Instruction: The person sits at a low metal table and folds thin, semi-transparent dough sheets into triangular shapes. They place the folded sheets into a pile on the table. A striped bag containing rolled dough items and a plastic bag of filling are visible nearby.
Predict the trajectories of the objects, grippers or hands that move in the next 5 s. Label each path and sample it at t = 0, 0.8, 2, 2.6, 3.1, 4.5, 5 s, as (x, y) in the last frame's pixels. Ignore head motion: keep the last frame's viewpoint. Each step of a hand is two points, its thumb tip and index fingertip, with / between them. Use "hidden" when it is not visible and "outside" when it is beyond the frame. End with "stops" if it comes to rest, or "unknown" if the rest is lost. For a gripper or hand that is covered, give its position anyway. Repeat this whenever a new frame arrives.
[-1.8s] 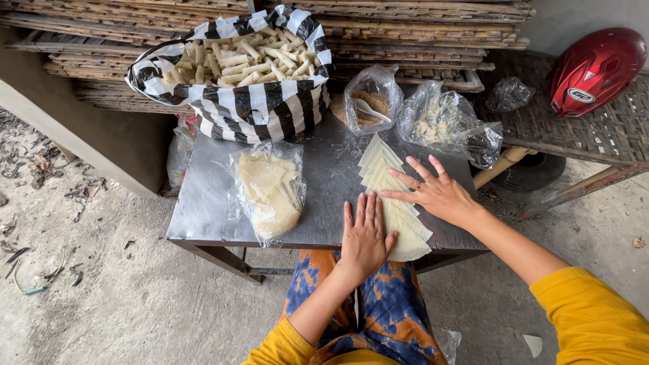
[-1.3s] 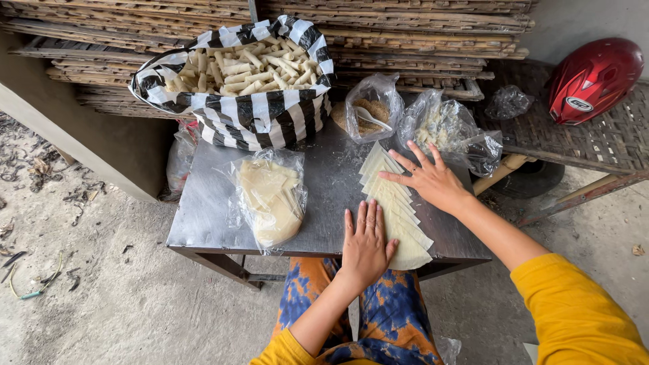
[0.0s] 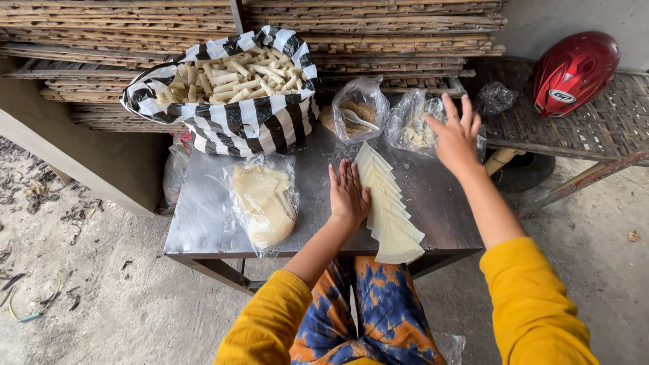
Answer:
right hand: (450, 142)/(420, 119) (438, 131)/(411, 127) (432, 130)/(405, 127) (427, 127)/(411, 122) (403, 174)/(380, 176) (401, 141)/(358, 148) (430, 125)/(402, 118)

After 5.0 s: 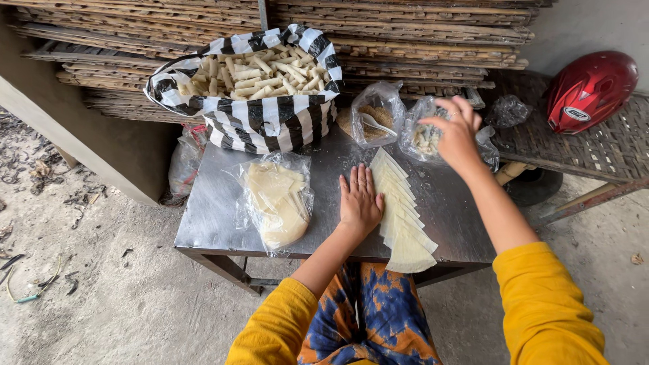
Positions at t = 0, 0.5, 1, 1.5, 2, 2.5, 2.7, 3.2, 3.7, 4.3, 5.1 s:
right hand: (449, 135)/(421, 126) (466, 142)/(436, 136) (452, 142)/(422, 139) (453, 137)/(428, 125) (424, 159)/(399, 158) (431, 166)/(394, 168) (420, 171)/(381, 177) (420, 148)/(383, 145) (417, 160)/(384, 151) (413, 162)/(393, 156) (436, 156)/(410, 142)

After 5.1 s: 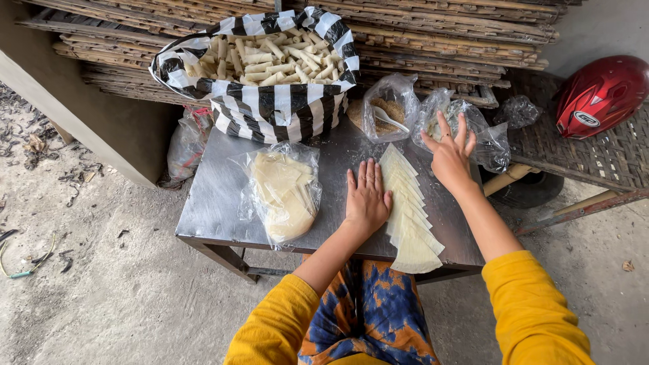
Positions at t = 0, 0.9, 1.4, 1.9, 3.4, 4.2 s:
left hand: (388, 191)/(375, 163) (387, 192)/(374, 164) (384, 189)/(371, 163) (410, 243)/(393, 203) (408, 240)/(384, 202) (403, 236)/(396, 202)
right hand: (446, 154)/(420, 137) (433, 172)/(403, 162) (442, 208)/(409, 186) (416, 263)/(421, 234) (455, 279)/(432, 241) (419, 266)/(415, 254)

